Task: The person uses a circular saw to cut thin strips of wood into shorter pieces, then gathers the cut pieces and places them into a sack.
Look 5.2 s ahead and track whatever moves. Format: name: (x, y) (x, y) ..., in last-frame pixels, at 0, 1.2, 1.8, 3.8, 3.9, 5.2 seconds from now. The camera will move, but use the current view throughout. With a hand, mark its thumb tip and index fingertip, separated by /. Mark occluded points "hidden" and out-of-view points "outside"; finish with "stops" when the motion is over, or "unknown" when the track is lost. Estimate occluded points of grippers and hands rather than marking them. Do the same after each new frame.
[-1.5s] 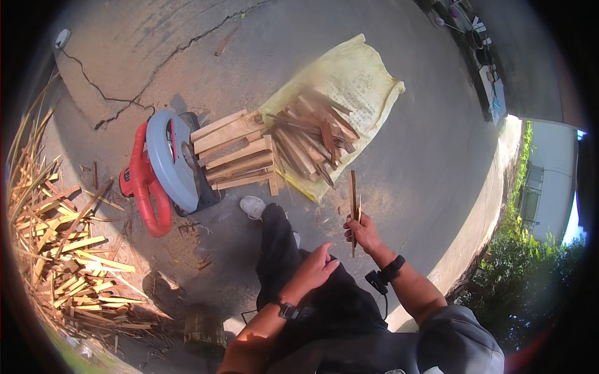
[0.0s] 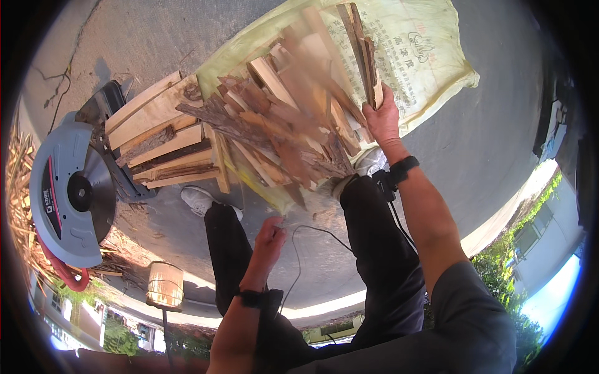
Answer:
pale flat wood slat: (219, 159) (219, 159) (222, 153) (259, 158) (273, 153) hidden
left hand: (283, 229)/(280, 220) (259, 219)/(256, 210) (236, 184)/(222, 176) (237, 179)/(239, 174) (237, 178)/(239, 173) (177, 177)/(185, 170)
right hand: (363, 103)/(376, 82) (383, 104)/(385, 89) (233, 165)/(247, 143) (273, 196)/(282, 173) (285, 191)/(295, 169) (192, 168)/(189, 155)

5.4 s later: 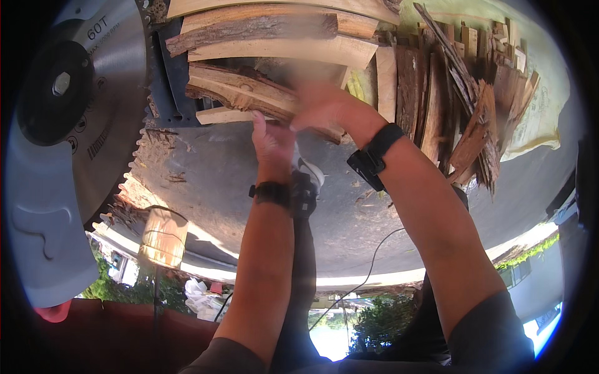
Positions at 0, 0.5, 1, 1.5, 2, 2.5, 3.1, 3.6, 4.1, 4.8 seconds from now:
bundle of bark-edged wood strips: (262, 98) (257, 106) (270, 149) (528, 165) (508, 103) (510, 95) (523, 103) stops
thin knotty wood stick: hidden hidden (336, 85) (336, 85) (336, 85) (336, 85) (336, 85) (339, 86) (350, 91) (415, 69)
bundle of wide wood planks: (279, 30) (279, 30) (279, 30) (279, 30) (279, 30) (279, 30) (279, 30) (279, 30) (279, 30) (273, 9)
left hand: (255, 110)/(268, 96) (251, 121)/(269, 98) (266, 166)/(285, 143) (520, 212)/(502, 179) (522, 197)/(518, 167) (456, 175)/(456, 167) (313, 102)/(310, 93) (264, 30)/(281, 30) (260, 28)/(284, 33) (251, 34)/(270, 30)
right hand: (296, 120)/(293, 88) (290, 139)/(285, 106) (303, 196)/(305, 148) (520, 244)/(537, 181) (511, 128)/(526, 104) (517, 121)/(526, 108) (415, 186)/(411, 160) (336, 83)/(344, 89) (342, 99)/(345, 98) (389, 127)/(392, 120)

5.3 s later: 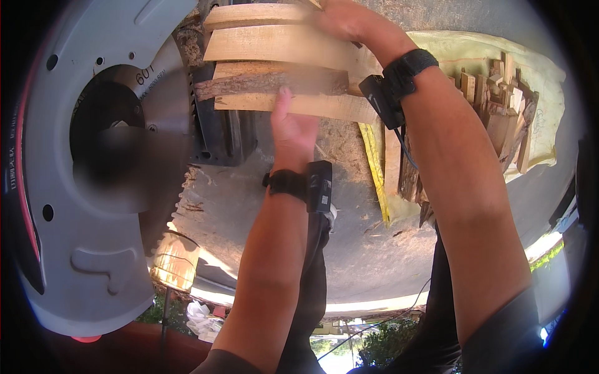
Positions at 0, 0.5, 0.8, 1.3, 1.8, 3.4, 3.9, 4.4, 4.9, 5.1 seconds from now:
thin knotty wood stick: (314, 5) (314, 7) (296, 20) (265, 46) (314, 91) (534, 137) (525, 120) hidden hidden hidden
bundle of wide wood planks: (285, 64) (296, 74) (302, 85) (294, 121) (329, 176) (529, 162) (511, 138) (524, 152) (532, 163) (532, 163)
narrow dark bark strip: hidden hidden hidden hidden hidden hidden hidden (524, 108) (522, 119) (533, 123)
left hand: (283, 88)/(300, 77) (276, 103)/(283, 82) (284, 117)/(287, 89) (273, 153)/(279, 120) (282, 204)/(291, 167) (524, 186)/(519, 167) (506, 195)/(506, 176) (428, 164)/(388, 158) (474, 161)/(444, 138) (459, 157)/(429, 136)
right hand: (314, 13)/(321, 16) (320, 30)/(331, 38) (328, 42)/(323, 40) (311, 84)/(321, 70) (352, 148)/(365, 134) (522, 157)/(521, 142) (511, 155)/(515, 143) (518, 144)/(518, 128) (518, 153)/(519, 145) (525, 171)/(530, 165)

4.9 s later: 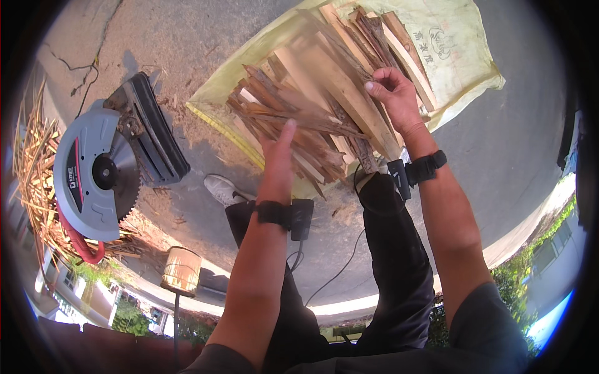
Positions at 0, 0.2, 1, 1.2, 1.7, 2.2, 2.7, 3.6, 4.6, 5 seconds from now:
narrow dark bark strip: (348, 51) (359, 45) (390, 64) (390, 64) (390, 64) hidden hidden hidden hidden hidden
left hand: (291, 123)/(276, 117) (293, 125)/(278, 119) (300, 122)/(272, 116) (304, 122)/(276, 116) (287, 142)/(264, 137) (206, 227)/(199, 210) (210, 289)/(208, 280) (278, 329)/(276, 323) (286, 333)/(287, 328) (288, 326)/(282, 322)
right hand: (364, 86)/(371, 77) (388, 99)/(397, 89) (426, 104)/(434, 105) (429, 106)/(428, 108) (441, 150)/(438, 142) (450, 308)/(451, 301) (387, 309)/(391, 293) outside (261, 336)/(255, 325) (241, 301)/(237, 292)

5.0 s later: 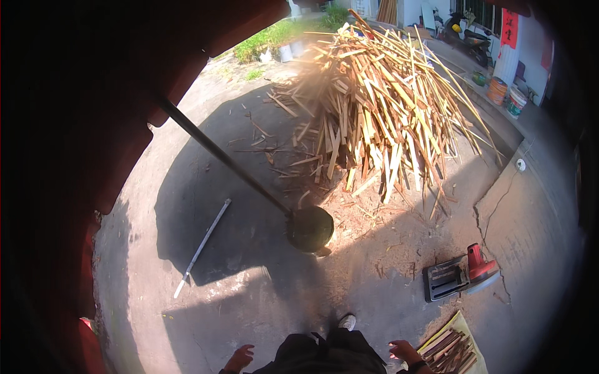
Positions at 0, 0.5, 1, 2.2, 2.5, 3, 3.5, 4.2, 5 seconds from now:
left hand: (253, 357)/(253, 348) (249, 323)/(254, 314) (249, 278)/(253, 275) (270, 288)/(277, 284) (269, 289)/(274, 286) (268, 298)/(273, 293) (285, 287)/(287, 281) (281, 290)/(284, 282) (288, 287)/(290, 281)
right hand: (389, 349)/(387, 343) (383, 336)/(383, 332) (364, 343)/(363, 340) (379, 339)/(380, 334) (377, 339)/(375, 334) (380, 333)/(381, 329) (378, 330)/(381, 326) (373, 330)/(375, 326) (374, 332)/(376, 329)

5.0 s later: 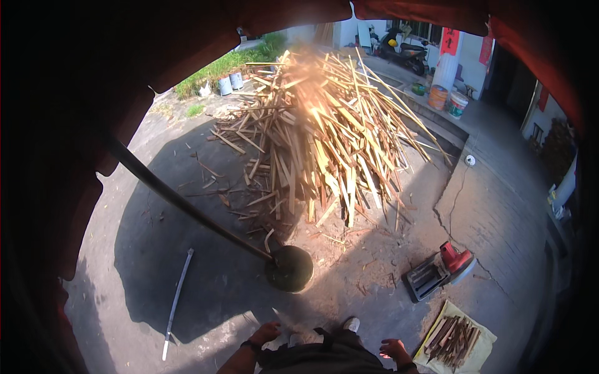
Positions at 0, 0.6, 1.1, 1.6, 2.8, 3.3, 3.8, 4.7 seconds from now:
left hand: (281, 332)/(280, 325) (277, 333)/(276, 327) (278, 335)/(276, 327) (274, 335)/(273, 328) (267, 330)/(266, 323) (263, 328)/(263, 321) (266, 330)/(266, 322) (273, 333)/(274, 326)
right hand: (380, 345)/(379, 341) (378, 343)/(377, 339) (378, 346)/(377, 341) (377, 344)/(376, 338) (368, 343)/(366, 338) (367, 343)/(366, 339) (368, 347)/(367, 342) (377, 343)/(376, 337)

